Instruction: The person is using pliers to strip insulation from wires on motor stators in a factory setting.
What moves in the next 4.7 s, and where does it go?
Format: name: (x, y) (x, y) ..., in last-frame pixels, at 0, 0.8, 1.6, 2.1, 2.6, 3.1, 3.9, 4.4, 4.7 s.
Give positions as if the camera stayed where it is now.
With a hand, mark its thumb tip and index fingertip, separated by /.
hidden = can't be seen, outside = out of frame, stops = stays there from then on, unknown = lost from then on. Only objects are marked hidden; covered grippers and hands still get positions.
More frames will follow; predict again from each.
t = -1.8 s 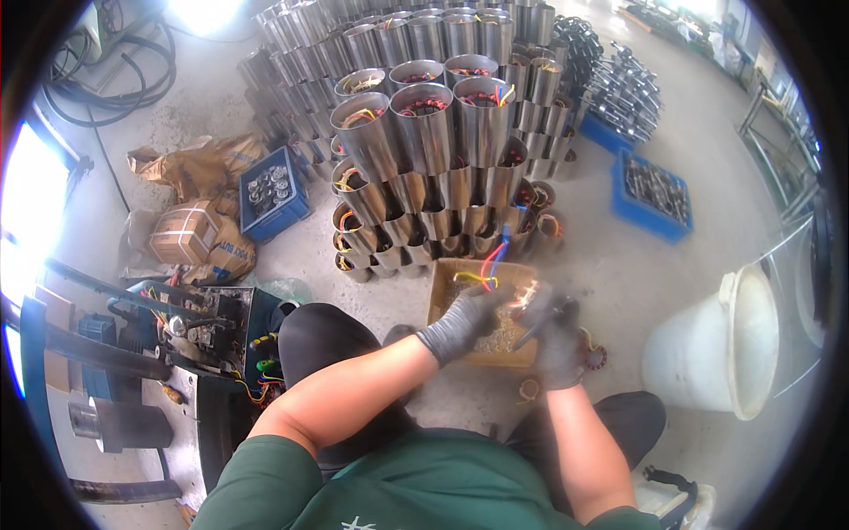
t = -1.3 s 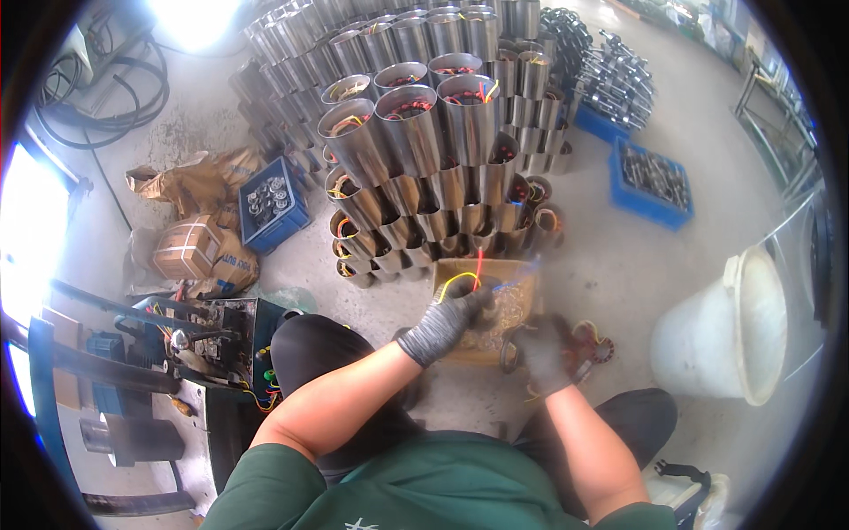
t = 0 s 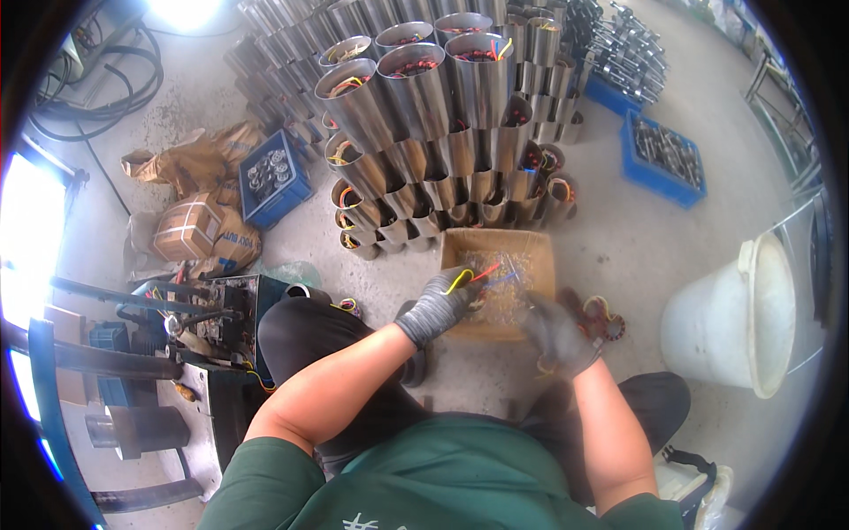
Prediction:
metal pliers: (523, 297) (510, 298) (529, 312) (531, 309) (489, 284) (548, 305) (517, 300) (550, 301) (583, 262)
motor stator with colored wires: (475, 291) (474, 295) (479, 323) (491, 338) (493, 335) (496, 331) (488, 315) (457, 302) (308, 255)
left hand: (484, 281)/(484, 283) (479, 288)/(481, 284) (492, 314)/(482, 315) (500, 348)/(492, 340) (476, 353)/(479, 348) (502, 307)/(509, 300) (490, 298)/(497, 286) (459, 257)/(465, 255) (280, 241)/(292, 235)
right hand: (523, 309)/(518, 301) (517, 309)/(515, 314) (528, 304)/(528, 288) (516, 306)/(516, 293) (501, 317)/(504, 300) (542, 292)/(554, 277) (527, 318)/(521, 320) (545, 300)/(543, 294) (570, 279)/(569, 274)

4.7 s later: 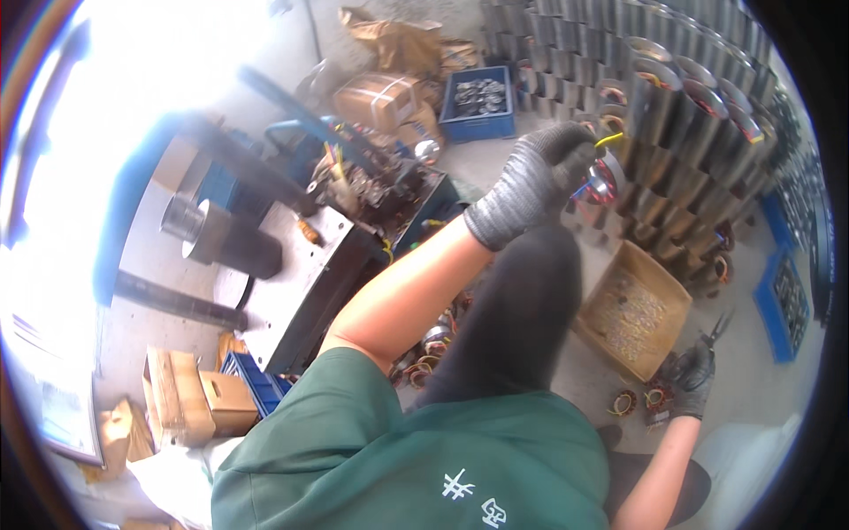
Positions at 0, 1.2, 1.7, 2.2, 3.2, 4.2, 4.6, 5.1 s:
metal pliers: (714, 334) (716, 344) (698, 409) (701, 396) (707, 354) (657, 332) (667, 360) (671, 356)
motor stator with colored wires: (622, 401) (622, 401) (622, 401) (639, 392) (688, 358) (630, 355) (654, 344) (674, 329)
left hand: (588, 154)/(591, 157) (363, 357)/(367, 353) (367, 346)/(373, 342) (399, 310)/(402, 301) (669, 333)/(680, 317) (631, 343)/(647, 328) (646, 320)/(655, 309) (676, 311)/(676, 321)
right hand: (700, 341)/(698, 338) (709, 355)/(701, 351) (684, 403)/(681, 408) (639, 395)/(640, 399) (696, 347)/(704, 345) (648, 334)/(645, 329) (656, 344)/(666, 339) (669, 340)/(671, 342)

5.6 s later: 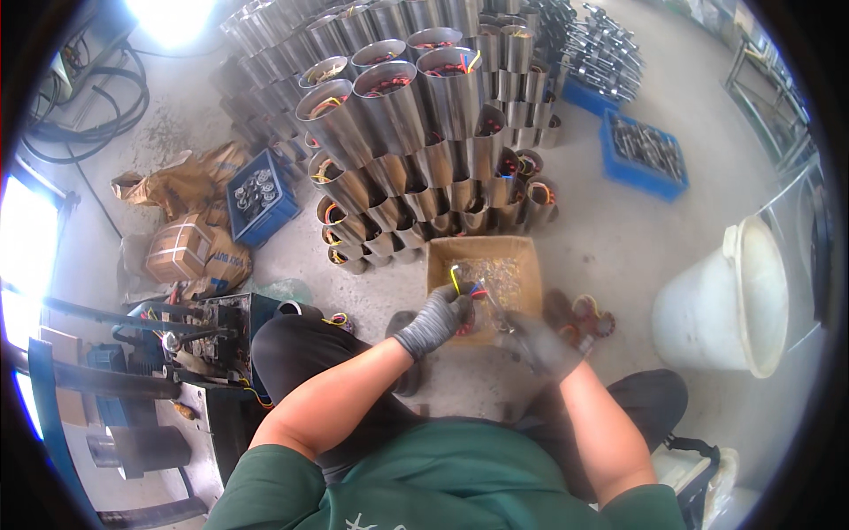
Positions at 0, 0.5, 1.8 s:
metal pliers: (497, 310) (497, 311) (620, 317)
motor stator with colored wires: (466, 313) (475, 317) (417, 256)
left hand: (471, 299)/(478, 290) (479, 316)/(491, 309) (360, 255)/(368, 235)
right hand: (505, 322)/(495, 320) (512, 318)/(503, 326) (613, 298)/(605, 304)

